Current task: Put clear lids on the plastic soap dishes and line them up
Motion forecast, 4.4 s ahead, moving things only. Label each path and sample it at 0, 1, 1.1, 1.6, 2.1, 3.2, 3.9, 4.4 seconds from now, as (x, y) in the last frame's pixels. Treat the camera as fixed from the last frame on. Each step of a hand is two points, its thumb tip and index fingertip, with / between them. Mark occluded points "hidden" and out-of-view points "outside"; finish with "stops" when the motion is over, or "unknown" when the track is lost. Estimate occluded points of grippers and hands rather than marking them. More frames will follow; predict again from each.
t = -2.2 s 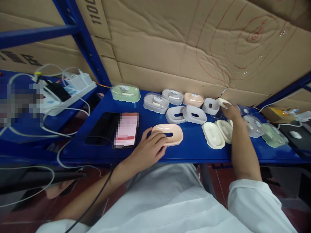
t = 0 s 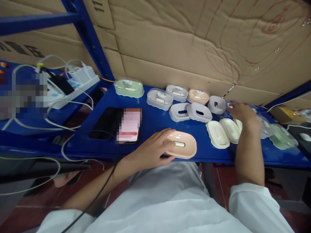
peach slotted soap dish: (181, 144) (178, 138) (177, 137) (173, 137) (175, 138) (178, 87) stops
cream soap dish base: (180, 145) (177, 138) (175, 137) hidden hidden hidden hidden hidden
clear plastic lid: (230, 107) (234, 101) (237, 94) (173, 134) (175, 134) (179, 83) stops
grey slotted soap dish: (199, 113) (199, 113) (199, 113) (199, 113) (199, 113) (197, 111) (183, 138) (183, 133)
cream soap dish base: (218, 134) (218, 134) (218, 134) (218, 134) (218, 134) (218, 134) (214, 131) (200, 136)
left hand: (172, 155)/(173, 148) (172, 150)/(173, 139) (171, 148)/(173, 131) (171, 149)/(169, 119) (172, 148)/(171, 123) (170, 144)/(174, 133) (172, 147)/(173, 140) (170, 143)/(173, 134)
right hand: (226, 108)/(227, 106) (243, 97)/(238, 100) (246, 96)/(242, 95) (186, 146)/(180, 133) (184, 150)/(180, 135) (196, 113)/(192, 106) (206, 139)/(209, 127) (196, 146)/(207, 124)

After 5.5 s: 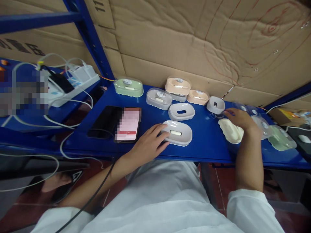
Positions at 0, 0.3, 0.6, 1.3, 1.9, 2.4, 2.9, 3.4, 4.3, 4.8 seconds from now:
grey slotted soap dish: (177, 133) (177, 133) (177, 133) (177, 133) (176, 134) (174, 134) (173, 131) (200, 101) (229, 106) (227, 105)
clear plastic lid: (218, 115) (218, 115) (220, 109) (212, 110) (201, 110) (175, 129) (174, 127) (201, 98) (229, 103) (228, 103)
grey slotted soap dish: (216, 105) (216, 105) (216, 105) (216, 105) (216, 105) (216, 105) (216, 105) (216, 105) (216, 105) (210, 109)
left hand: (168, 141)/(170, 137) (167, 142)/(169, 137) (167, 142)/(169, 137) (167, 142)/(169, 137) (167, 142)/(167, 131) (167, 142)/(169, 126) (165, 139)/(169, 128) (166, 141)/(171, 124) (167, 143)/(170, 136) (167, 143)/(169, 137)
right hand: (224, 111)/(225, 111) (218, 107)/(224, 106) (214, 109)/(224, 101) unknown

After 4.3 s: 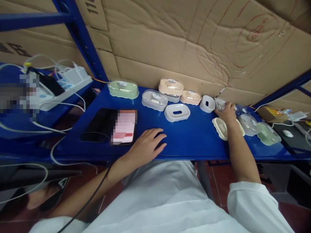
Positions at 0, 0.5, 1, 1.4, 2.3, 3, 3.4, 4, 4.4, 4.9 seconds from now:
grey slotted soap dish: (222, 106) (215, 104) stops
clear plastic lid: (222, 104) (215, 102) stops
grey slotted soap dish: (207, 104) (205, 109) (174, 137) (173, 135) (175, 137) (171, 135) stops
cream soap dish base: (220, 129) (220, 129) (220, 129) (220, 130) (173, 151) (169, 136) (171, 135) (172, 136) (171, 135) hidden
clear plastic lid: (238, 109) (238, 109) (238, 109) (238, 109) (238, 109) (238, 109) (233, 109) (232, 108) (197, 106) (172, 131)
left hand: (164, 143)/(167, 137) (165, 143)/(167, 137) (166, 148)/(173, 135) (168, 150)/(170, 141) (171, 158)/(172, 145) (167, 148)/(166, 145) (167, 146)/(166, 144) (166, 147)/(168, 145) (163, 145)/(167, 142) (164, 145)/(169, 129)
right hand: (214, 109)/(225, 103) (202, 116)/(203, 114) (188, 149)/(177, 146) (216, 126)/(220, 124) (184, 149)/(177, 136) (207, 111)/(204, 105) (229, 110)/(234, 107) (244, 104)/(241, 106) (214, 107)/(210, 102) (185, 143)/(179, 140)

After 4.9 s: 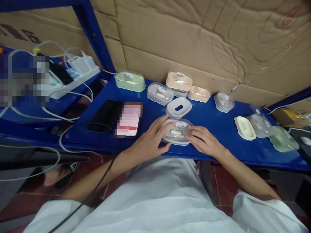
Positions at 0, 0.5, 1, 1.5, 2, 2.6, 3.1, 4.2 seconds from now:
grey slotted soap dish: (177, 133) (177, 131) (176, 132) (183, 123) (199, 105) stops
clear plastic lid: (178, 128) (178, 128) (177, 129) (184, 119) (200, 102) stops
grey slotted soap dish: (178, 107) (178, 107) (193, 111) (222, 114) (221, 113) (180, 131) (175, 123) (176, 113)
cream soap dish base: (245, 127) (245, 127) (245, 127) (245, 127) (245, 127) (244, 125) (193, 127) (173, 124)
left hand: (168, 141)/(175, 126) (169, 140)/(176, 128) (169, 143)/(172, 131) (171, 139)/(176, 123) (169, 139)/(174, 129) (170, 141)/(176, 137) (168, 133)/(170, 129) (165, 135)/(167, 115)
right hand: (190, 141)/(184, 139) (191, 139)/(185, 126) (190, 121)/(188, 111) (189, 127)/(186, 111) (213, 120)/(215, 113) (233, 129)/(240, 126) (205, 138)/(210, 119) (179, 126)/(179, 108)

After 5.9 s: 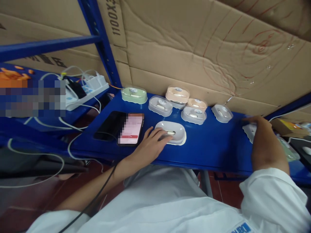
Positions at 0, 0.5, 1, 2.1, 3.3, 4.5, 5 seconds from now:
cream soap dish base: (179, 142) (175, 136) (171, 133) (171, 135) hidden hidden hidden
clear plastic lid: hidden (259, 114) (188, 115) (185, 117) (172, 131) (174, 131) (175, 131)
grey lidded soap dish: (249, 132) (249, 132) (249, 132) (249, 132) (249, 132) (249, 132) (232, 125)
green lidded soap dish: (289, 149) (289, 149) (289, 149) (289, 149) (289, 149) (264, 139) (237, 117)
left hand: (163, 142)/(172, 139) (173, 145)/(177, 140) (169, 143)/(171, 138) (167, 143)/(168, 138) (165, 141)/(169, 128) (165, 140)/(173, 130) (165, 140)/(173, 130)

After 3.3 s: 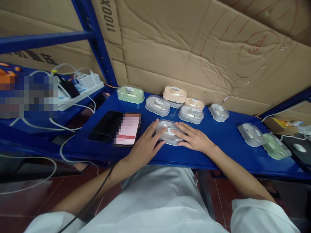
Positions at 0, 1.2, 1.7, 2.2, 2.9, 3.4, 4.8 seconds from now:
grey slotted soap dish: (170, 133) (171, 134) (171, 133) (172, 134) (176, 126) stops
clear plastic lid: (170, 131) (172, 131) (173, 131) (174, 132) (177, 123) stops
grey lidded soap dish: (252, 134) (252, 134) (229, 124) (225, 128) stops
green lidded soap dish: (276, 146) (260, 137) (234, 117) (223, 111) (227, 115) stops
left hand: (164, 141)/(168, 128) (164, 140)/(171, 130) (163, 141)/(171, 130) (165, 142)/(172, 130) outside/(138, 212) (66, 157)/(86, 152) (130, 91)/(130, 90)
right hand: (178, 144)/(171, 131) (253, 127)/(260, 127) (232, 114)/(233, 114) (219, 108)/(223, 102) (177, 135)/(174, 117) (177, 131)/(174, 116) (165, 103)/(162, 102)

